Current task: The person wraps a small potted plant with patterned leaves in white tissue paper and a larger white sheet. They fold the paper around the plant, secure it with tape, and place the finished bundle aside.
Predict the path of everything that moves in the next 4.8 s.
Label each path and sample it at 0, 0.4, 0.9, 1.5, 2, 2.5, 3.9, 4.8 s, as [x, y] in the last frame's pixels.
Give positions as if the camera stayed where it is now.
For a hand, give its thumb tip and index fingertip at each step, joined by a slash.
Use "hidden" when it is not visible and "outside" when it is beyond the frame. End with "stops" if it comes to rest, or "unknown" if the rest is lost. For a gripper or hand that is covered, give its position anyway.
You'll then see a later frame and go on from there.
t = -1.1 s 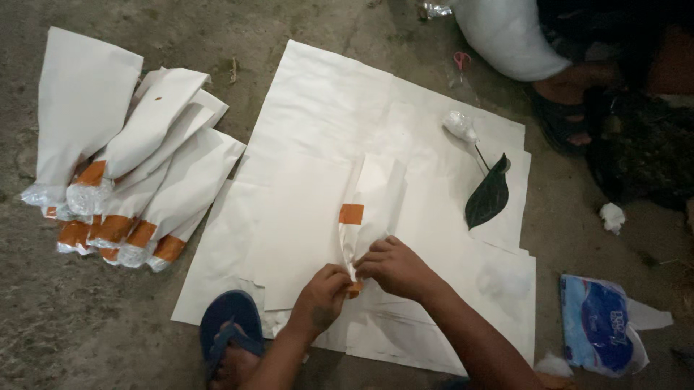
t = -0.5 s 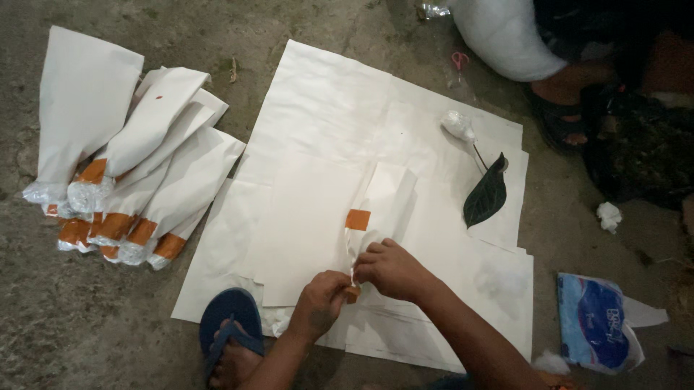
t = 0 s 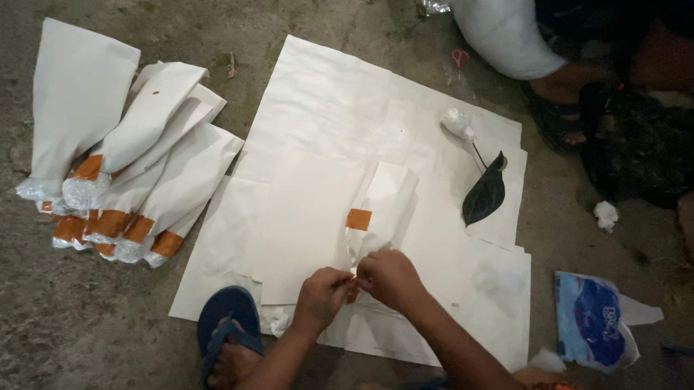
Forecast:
white paper-wrapped plant bundle: [377, 222] [380, 222] [380, 224] [381, 223] [377, 213] [336, 203] [398, 244] hidden
left hand: [353, 283]/[348, 276] [359, 279]/[350, 271] [355, 272]/[340, 261] [362, 271]/[347, 269] [353, 273]/[362, 275] [337, 295]/[342, 281] [365, 324]/[361, 304] unknown
right hand: [359, 283]/[365, 277] [360, 292]/[366, 274] [365, 274]/[372, 276] [375, 275]/[387, 268] [386, 274]/[391, 260] [381, 289]/[370, 273] [453, 217]/[483, 186] [554, 319]/[560, 316]

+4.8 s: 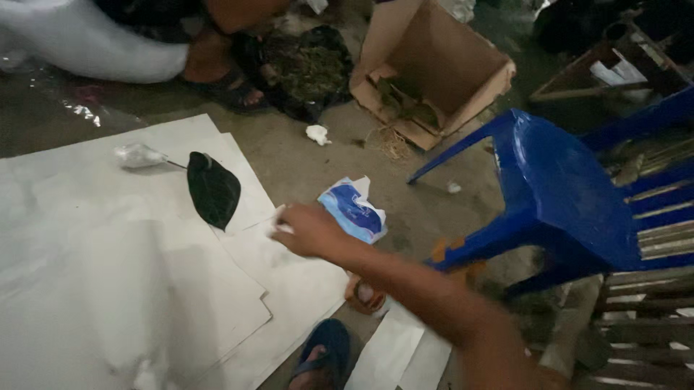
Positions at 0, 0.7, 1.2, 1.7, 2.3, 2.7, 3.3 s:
white paper-wrapped plant bundle: hidden hidden [92, 327] [88, 330] [80, 334] [79, 336] [88, 334]
strip of brown tape: [460, 275] [470, 273] [443, 278] [256, 370] outside outside outside
right hand: [272, 237]/[281, 229] [496, 264]/[502, 261] [446, 251]/[456, 248] [288, 350]/[303, 344] [138, 380]/[144, 376] outside/[142, 381] [124, 388]/[157, 356]

